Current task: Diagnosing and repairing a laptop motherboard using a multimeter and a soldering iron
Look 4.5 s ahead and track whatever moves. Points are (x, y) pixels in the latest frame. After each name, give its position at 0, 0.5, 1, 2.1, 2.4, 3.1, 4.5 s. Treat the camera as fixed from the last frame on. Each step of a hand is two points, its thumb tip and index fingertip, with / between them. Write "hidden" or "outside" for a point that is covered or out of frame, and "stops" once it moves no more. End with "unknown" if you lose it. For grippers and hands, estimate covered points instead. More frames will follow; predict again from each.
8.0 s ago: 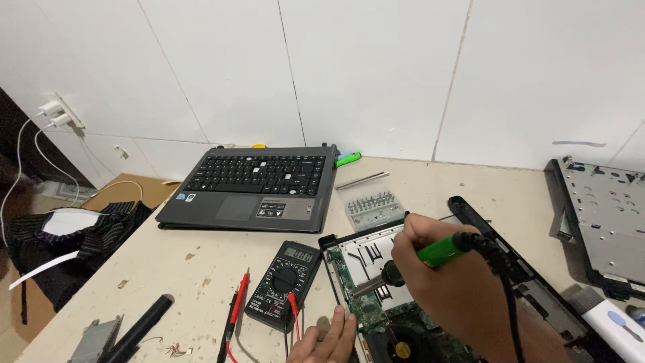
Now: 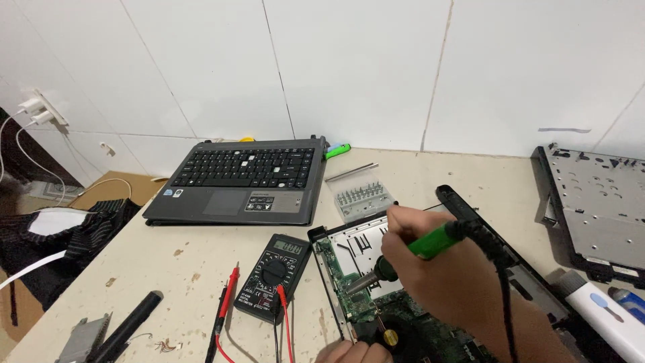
left hand: (385, 342)/outside (387, 344)/outside (379, 345)/(363, 332) (424, 348)/(406, 310) outside/(442, 348) outside/(436, 356) outside
right hand: (389, 238)/(420, 252) (387, 232)/(419, 254) (392, 236)/(424, 253) (394, 240)/(423, 250) (396, 238)/(428, 247) (396, 240)/(416, 256) (416, 251)/(426, 256)

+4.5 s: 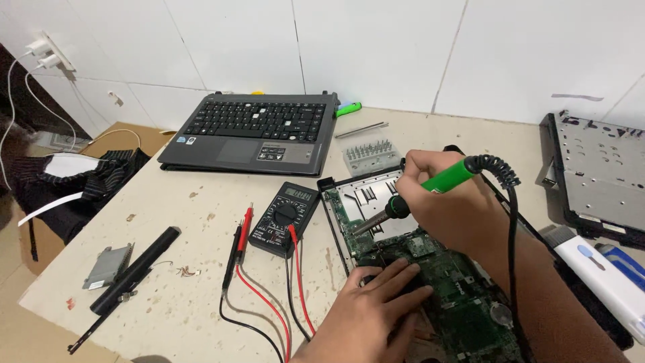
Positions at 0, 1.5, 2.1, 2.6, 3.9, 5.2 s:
green-handled soldering iron: (431, 188) (436, 183) (436, 180) (433, 188) (441, 182) (453, 177)
right hand: (421, 191)/(431, 193) (429, 188)/(437, 188) (426, 183)/(438, 187) (423, 192)/(432, 194) (428, 184)/(442, 187) (436, 178)/(456, 180)

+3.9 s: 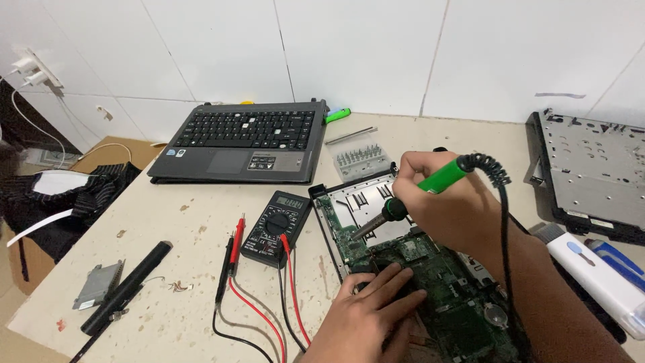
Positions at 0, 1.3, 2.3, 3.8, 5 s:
green-handled soldering iron: (428, 187) (440, 180) (438, 181) (438, 180) (429, 187)
right hand: (416, 188)/(430, 191) (423, 183)/(443, 184) (421, 181)/(441, 184) (426, 184)/(439, 185) (416, 189)/(432, 190)

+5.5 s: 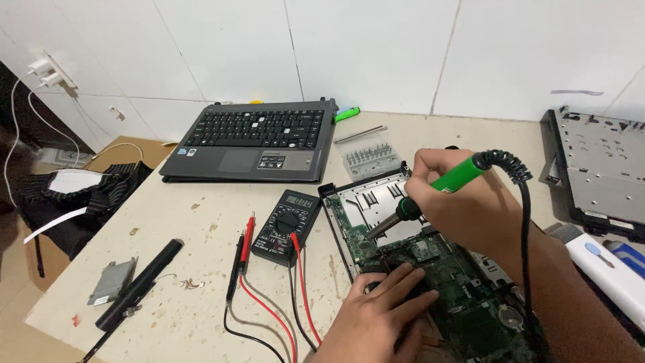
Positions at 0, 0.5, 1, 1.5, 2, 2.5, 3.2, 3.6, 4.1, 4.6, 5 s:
right hand: (427, 187)/(443, 190) (425, 191)/(442, 193) (425, 192)/(436, 197) (421, 193)/(431, 199) (423, 195)/(432, 197) (425, 190)/(442, 192) (426, 191)/(444, 189) (426, 189)/(439, 192) (424, 192)/(441, 193) stops

